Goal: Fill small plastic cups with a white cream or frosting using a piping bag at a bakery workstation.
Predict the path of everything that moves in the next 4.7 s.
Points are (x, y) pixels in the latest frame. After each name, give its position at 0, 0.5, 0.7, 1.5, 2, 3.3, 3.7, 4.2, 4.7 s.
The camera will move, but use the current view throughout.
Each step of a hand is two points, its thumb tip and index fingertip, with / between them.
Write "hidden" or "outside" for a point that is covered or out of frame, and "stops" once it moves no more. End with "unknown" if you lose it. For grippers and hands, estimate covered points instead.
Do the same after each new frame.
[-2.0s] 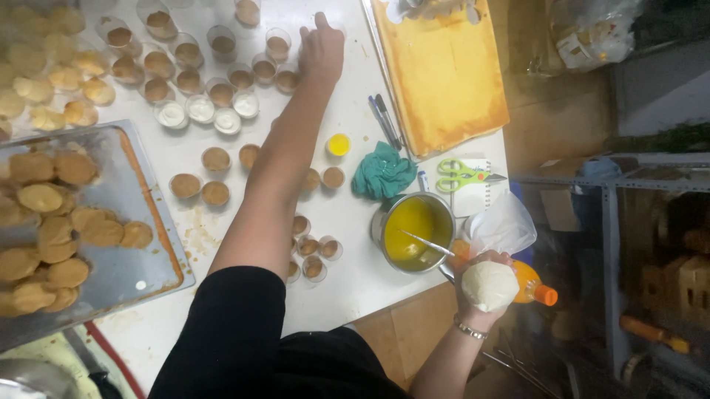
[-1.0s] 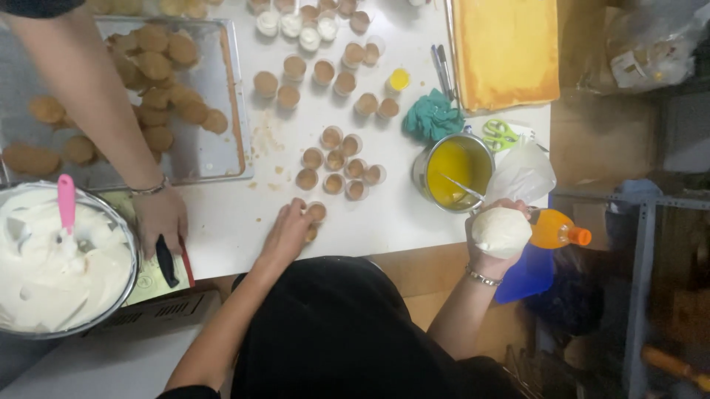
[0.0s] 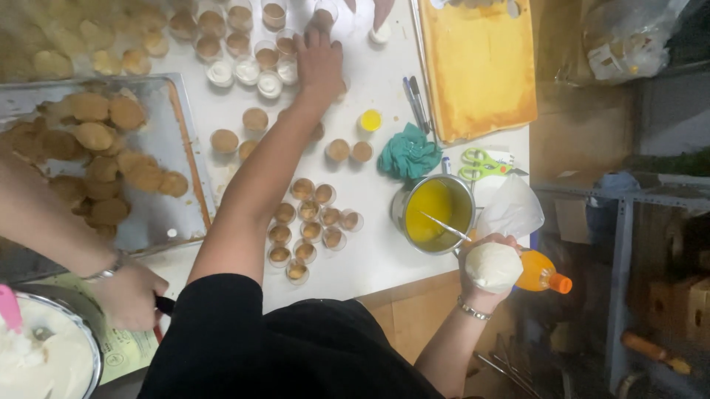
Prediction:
piping bag of white cream: (494, 266) (490, 262) (490, 263) (490, 252) (492, 254) (471, 247) (469, 242) stops
bunch of small plastic cups: hidden (325, 55) (330, 55) (343, 27) (328, 79) (271, 243) stops
bunch of small plastic cups: hidden hidden hidden hidden hidden (264, 27) (279, 26) (286, 16) (285, 30)
left hand: (338, 80)/(330, 49) (332, 71)/(327, 49) (331, 68)/(332, 53) (338, 36)/(344, 36) (312, 87)/(324, 70) (284, 49)/(265, 13) (293, 39)/(283, 12) (283, 44)/(292, 28) (292, 41)/(283, 23)
right hand: (517, 244)/(518, 257) (512, 235)/(512, 253) (511, 233)/(516, 252) (512, 226)/(517, 243) (508, 228)/(517, 241) (490, 214)/(497, 237) (487, 208)/(496, 228) stops

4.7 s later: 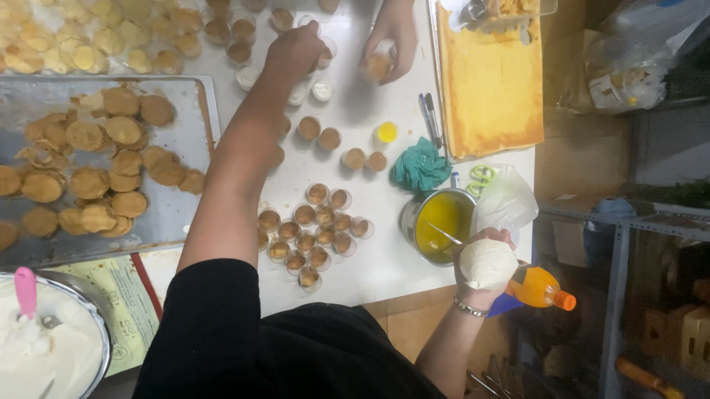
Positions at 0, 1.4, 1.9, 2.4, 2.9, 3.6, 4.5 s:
piping bag of white cream: (488, 263) (484, 264) (484, 264) (480, 255) (479, 254) (482, 258) (466, 257)
bunch of small plastic cups: (315, 47) (259, 271) (259, 271) (259, 271) (259, 271) (259, 271) hidden
bunch of small plastic cups: hidden hidden hidden (250, 27) (269, 23) (256, 65) (224, 265)
left hand: (322, 57)/(315, 40) (271, 247)/(274, 231) (257, 17)/outside (253, 19)/(256, 11) (265, 29)/(268, 11) (240, 78)/(247, 67) (215, 226)/(213, 221)
right hand: (507, 232)/(515, 254) (505, 235)/(511, 249) (505, 235)/(511, 250) (498, 223)/(506, 245) (499, 224)/(505, 242) (505, 230)/(507, 244) (484, 226)/(489, 243)

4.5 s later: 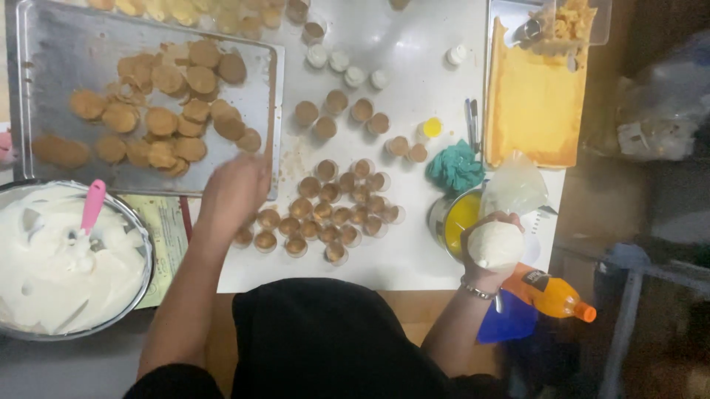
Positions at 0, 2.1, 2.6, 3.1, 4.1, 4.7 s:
piping bag of white cream: (495, 245) (495, 221) (498, 224) (504, 222) (499, 227) (496, 230)
bunch of small plastic cups: (305, 22) hidden hidden (296, 33) (226, 215) hidden
right hand: (517, 217)/(520, 234) (517, 185)/(519, 200) (518, 187)/(523, 203) (522, 187)/(528, 204) (521, 204)/(519, 200) (517, 199)/(521, 209)

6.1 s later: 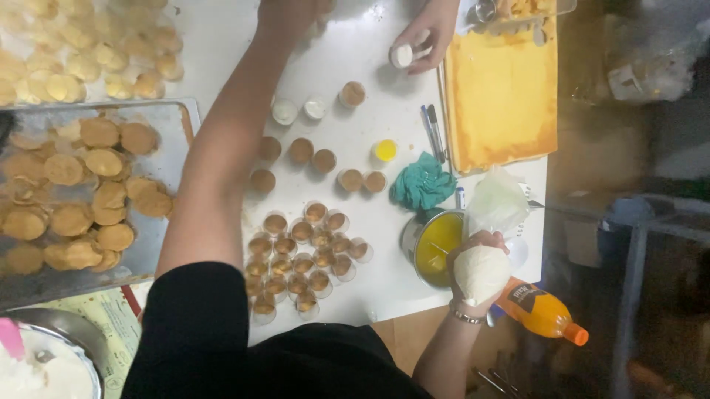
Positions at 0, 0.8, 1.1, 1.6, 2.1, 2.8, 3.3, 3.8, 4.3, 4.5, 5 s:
piping bag of white cream: (483, 273) (493, 279) (495, 279) (486, 262) (484, 263) (485, 281) (452, 321) (439, 332) (454, 286) (486, 278) (517, 272)
small plastic dessert cup: hidden hidden hidden hidden outside (292, 237) (248, 339) (241, 347) outside outside outside
bunch of small plastic cups: hidden hidden hidden outside outside (266, 220) (228, 322) hidden hidden hidden hidden
right hand: (500, 234)/(508, 256) (484, 252)/(499, 245) (510, 243)/(518, 249) (500, 226)/(506, 234) (502, 223)/(504, 236) (510, 267)/(511, 262) (475, 307)/(475, 303) (461, 320)/(458, 314) (499, 254)/(493, 277) (559, 232)/(549, 279) (655, 220)/(612, 267)

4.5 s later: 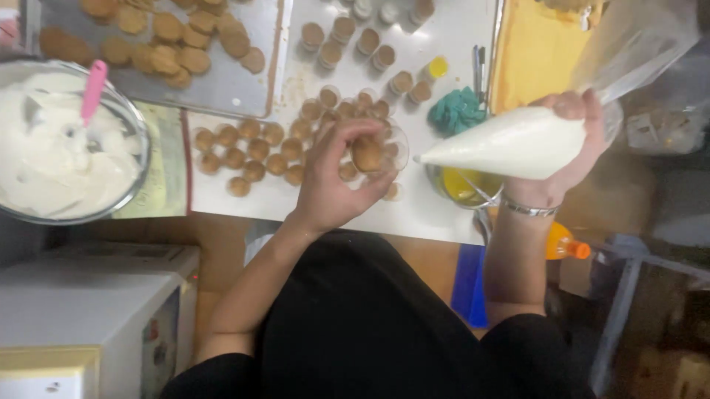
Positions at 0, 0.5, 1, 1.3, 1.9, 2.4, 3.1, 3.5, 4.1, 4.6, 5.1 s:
piping bag of white cream: (516, 144) (551, 119) (533, 92) (541, 92) (561, 89) (546, 89) (516, 143) (521, 157) (509, 145) (511, 144) (515, 108)
small plastic dessert cup: (377, 152) (420, 154) (368, 136) (370, 134) (404, 114) (413, 99) outside (312, 9) (317, 4) stops
small plastic dessert cup: hidden hidden hidden hidden hidden (331, 96) (331, 96) (331, 96) (335, 97) (335, 92) (376, 106)
left hand: (390, 174)/(375, 128) (437, 174)/(427, 125) (382, 160)/(371, 105) (379, 164)/(373, 108) (411, 145)/(407, 92) (419, 128)/(415, 78) (320, 12)/outside (315, 17)/(305, 5) (344, 111)/(334, 87) (347, 105)/(338, 79) (390, 127)/(373, 87)
right hand: (595, 98)/(579, 127) (691, 47)/(647, 81) (702, 44)/(638, 52) (698, 36)/(639, 52) outside/(665, 46) (664, 20)/(628, 51) (539, 112)/(542, 120) (540, 125)/(542, 128) (530, 109)/(531, 124) (533, 118)/(537, 121) (592, 54)/(574, 80)

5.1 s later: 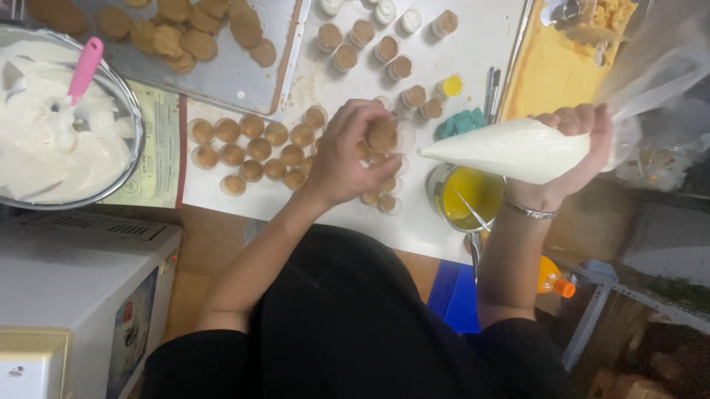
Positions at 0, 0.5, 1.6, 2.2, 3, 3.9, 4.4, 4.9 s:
piping bag of white cream: (521, 150) (526, 148) (527, 147) (503, 178) (494, 192) (509, 164) (522, 158) (517, 160)
small plastic dessert cup: (386, 135) (394, 156) (395, 158) (364, 109) (312, 76) stops
small plastic dessert cup: hidden hidden hidden hidden (349, 123) (410, 159) stops
left hand: (397, 157)/(386, 115) (407, 178)/(400, 134) (410, 180)/(402, 134) (373, 131)/(359, 90) (344, 138)/(353, 104) (416, 181)/(428, 133) (417, 179)/(418, 137) (415, 181)/(418, 139)
right hand: (604, 109)/(585, 135) (680, 108)/(618, 124) (695, 114)/(629, 126) (530, 150)/(531, 162) (534, 167)/(532, 185) (635, 136)/(596, 148) (656, 136)/(604, 142) (643, 133)/(597, 145)

